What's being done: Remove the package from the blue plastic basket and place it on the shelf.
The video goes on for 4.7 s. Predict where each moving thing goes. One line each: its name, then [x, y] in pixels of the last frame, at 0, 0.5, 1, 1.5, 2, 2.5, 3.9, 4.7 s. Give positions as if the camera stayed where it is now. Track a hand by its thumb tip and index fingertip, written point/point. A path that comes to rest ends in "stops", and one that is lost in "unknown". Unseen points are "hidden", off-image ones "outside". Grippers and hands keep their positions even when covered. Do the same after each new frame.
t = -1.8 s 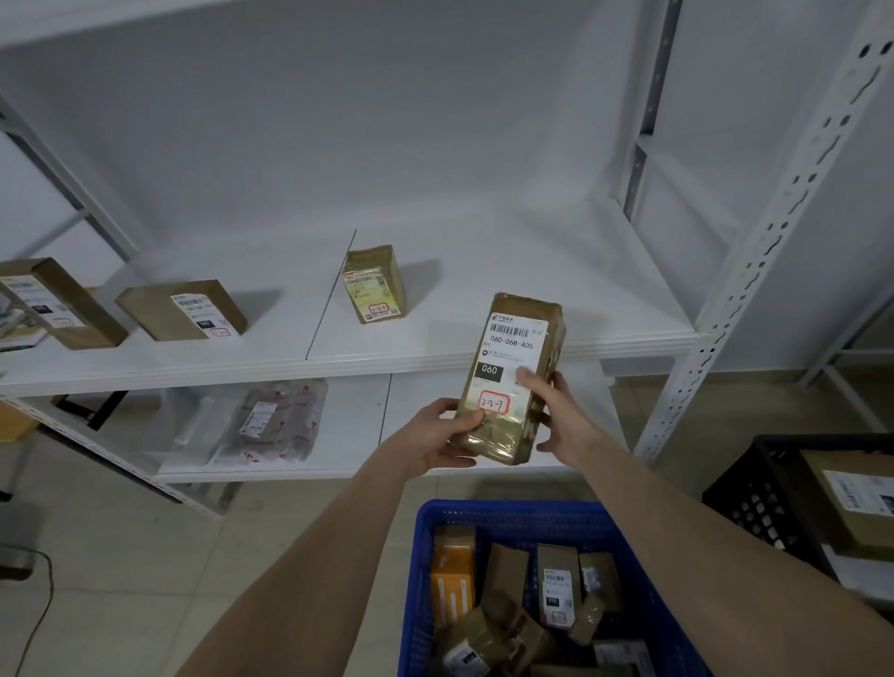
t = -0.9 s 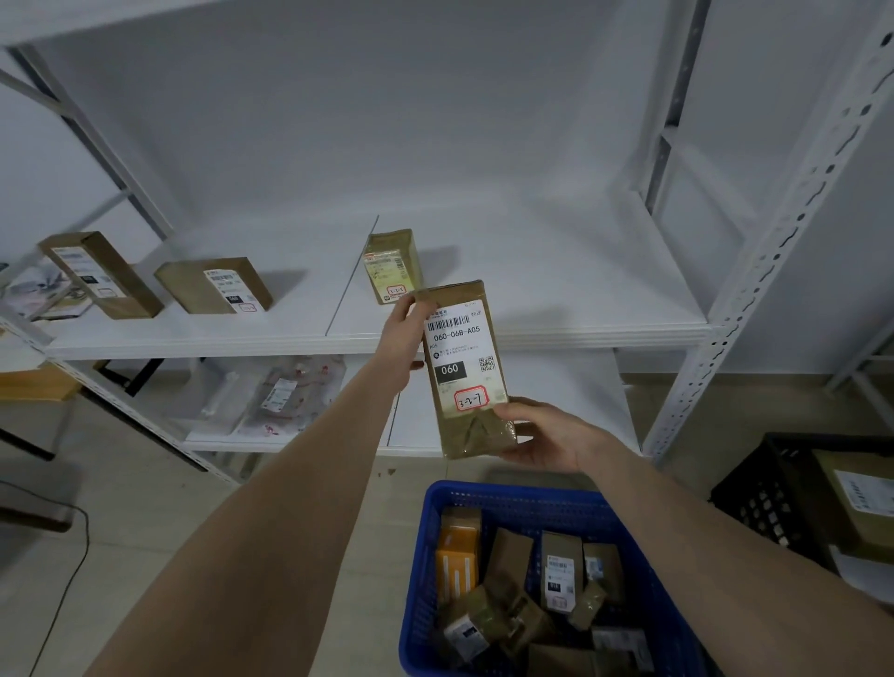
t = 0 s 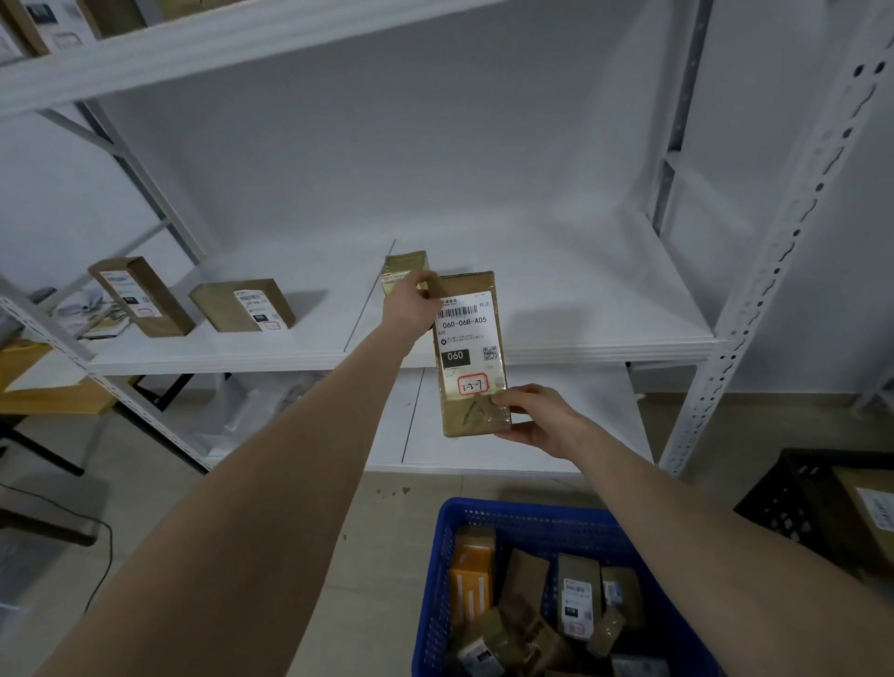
narrow brown box with 060 label: [469, 355] [393, 312] [342, 265] [282, 126] outside outside outside outside
left hand: [432, 305]/[436, 276] [376, 267]/[379, 241] [338, 208]/[333, 179] [264, 29]/outside outside outside outside outside
right hand: [489, 401]/[496, 397] [409, 343]/[433, 352] [361, 300]/[396, 293] [325, 178]/[374, 167] outside outside outside outside

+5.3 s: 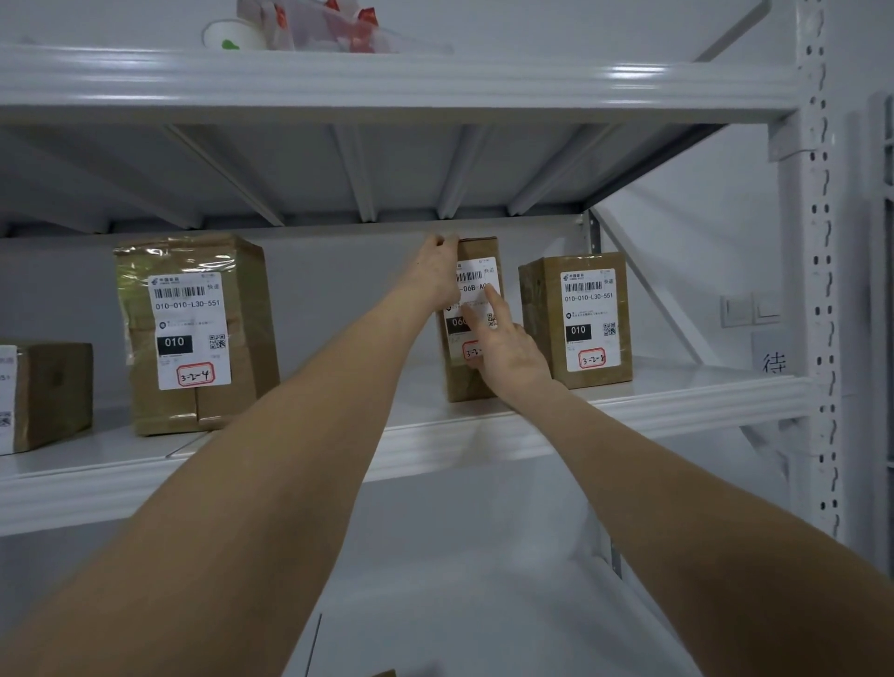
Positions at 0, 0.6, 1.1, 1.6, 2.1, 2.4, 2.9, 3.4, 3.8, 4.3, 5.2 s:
left hand: [448, 287]/[453, 237] [447, 296]/[441, 243] [431, 470]/[434, 407] outside outside outside outside outside outside outside outside
right hand: [483, 359]/[464, 299] [474, 350]/[469, 305] [481, 493]/[481, 419] outside outside outside outside outside outside outside outside

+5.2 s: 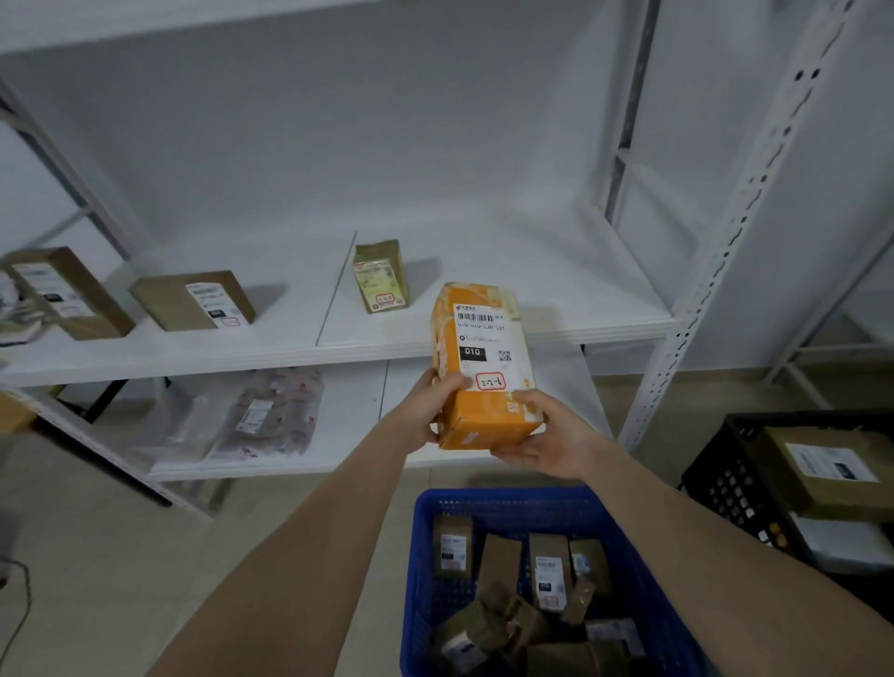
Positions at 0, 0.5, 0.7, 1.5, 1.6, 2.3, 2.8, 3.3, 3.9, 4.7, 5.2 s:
orange box: [482, 366] [458, 295] [451, 262] [390, 159] [388, 125] outside outside outside outside outside outside
left hand: [473, 382]/[452, 373] [444, 339]/[428, 300] [427, 251]/[387, 238] [345, 12]/outside outside outside outside outside outside outside outside
right hand: [507, 397]/[512, 403] [471, 352]/[479, 344] [471, 334]/[479, 314] [419, 250]/[435, 246] [420, 221]/[433, 223] outside outside outside outside outside outside

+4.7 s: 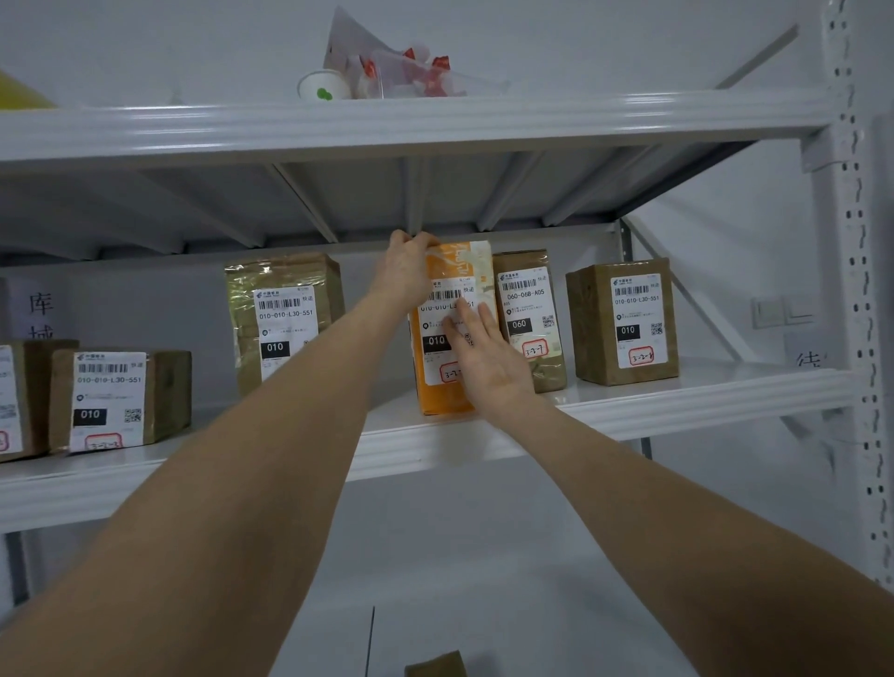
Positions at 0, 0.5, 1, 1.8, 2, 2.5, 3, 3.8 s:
orange box: [454, 328] [452, 328] [452, 326] [469, 390] stops
left hand: [421, 273]/[431, 235] [421, 277]/[432, 240] [421, 286]/[433, 241] [482, 461]/[494, 404] [518, 616]/[527, 536] outside outside outside
right hand: [469, 369]/[446, 309] [470, 362]/[444, 311] [464, 368]/[446, 316] [539, 495]/[523, 424] [579, 632]/[555, 546] outside outside outside

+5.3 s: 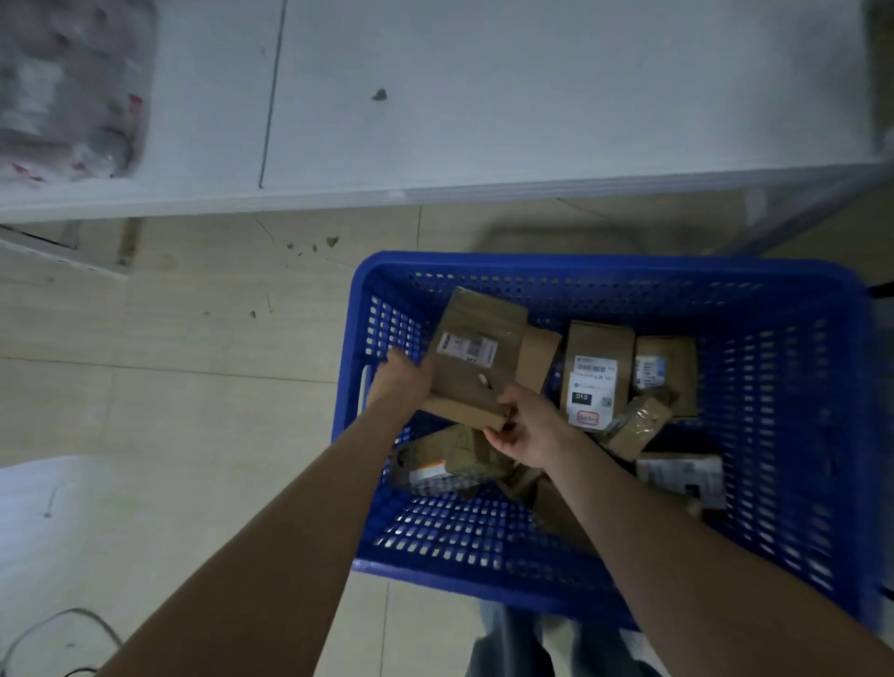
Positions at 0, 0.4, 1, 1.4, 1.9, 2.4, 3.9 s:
flat brown box with 010 label: [472, 357] [527, 287] hidden hidden hidden hidden hidden
left hand: [429, 353]/[398, 351] [470, 334]/[424, 293] unknown
right hand: [490, 401]/[489, 400] [578, 432]/[553, 382] unknown

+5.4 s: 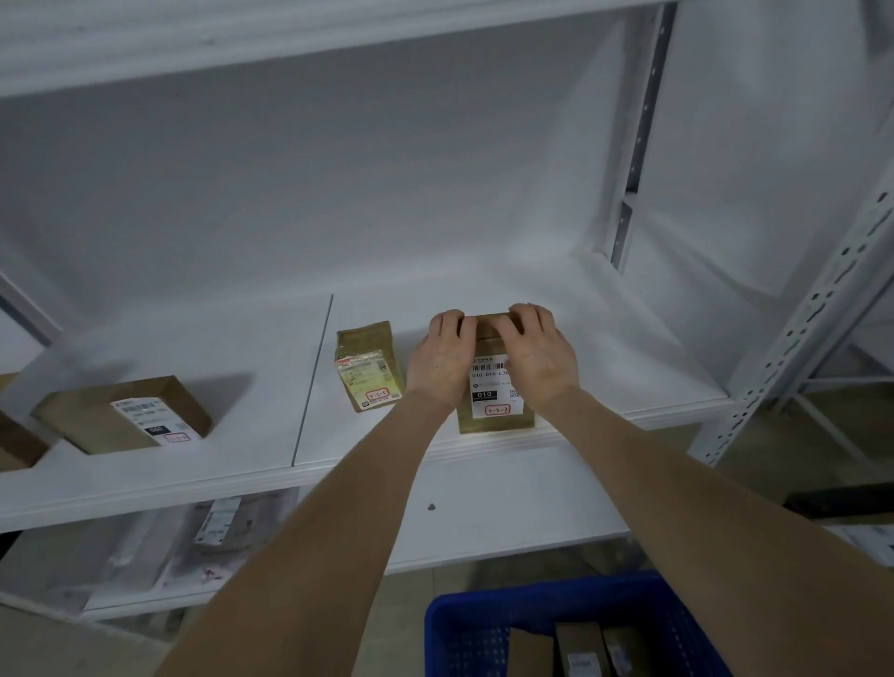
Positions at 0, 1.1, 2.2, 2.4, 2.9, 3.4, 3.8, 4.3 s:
flat brown box with 010 label: [493, 374] [477, 337] [480, 345] [480, 345] hidden hidden hidden hidden
tape-wrapped brown box: hidden hidden outside outside outside outside outside [596, 652]
left hand: [457, 354]/[465, 320] [451, 323]/[453, 281] [514, 659]/[515, 596] outside/[538, 656] outside outside outside [559, 593]/[544, 605]
right hand: [517, 358]/[497, 319] [497, 324]/[485, 279] [607, 643]/[584, 575] outside/[610, 641] outside/[622, 664] outside outside [590, 633]/[595, 643]

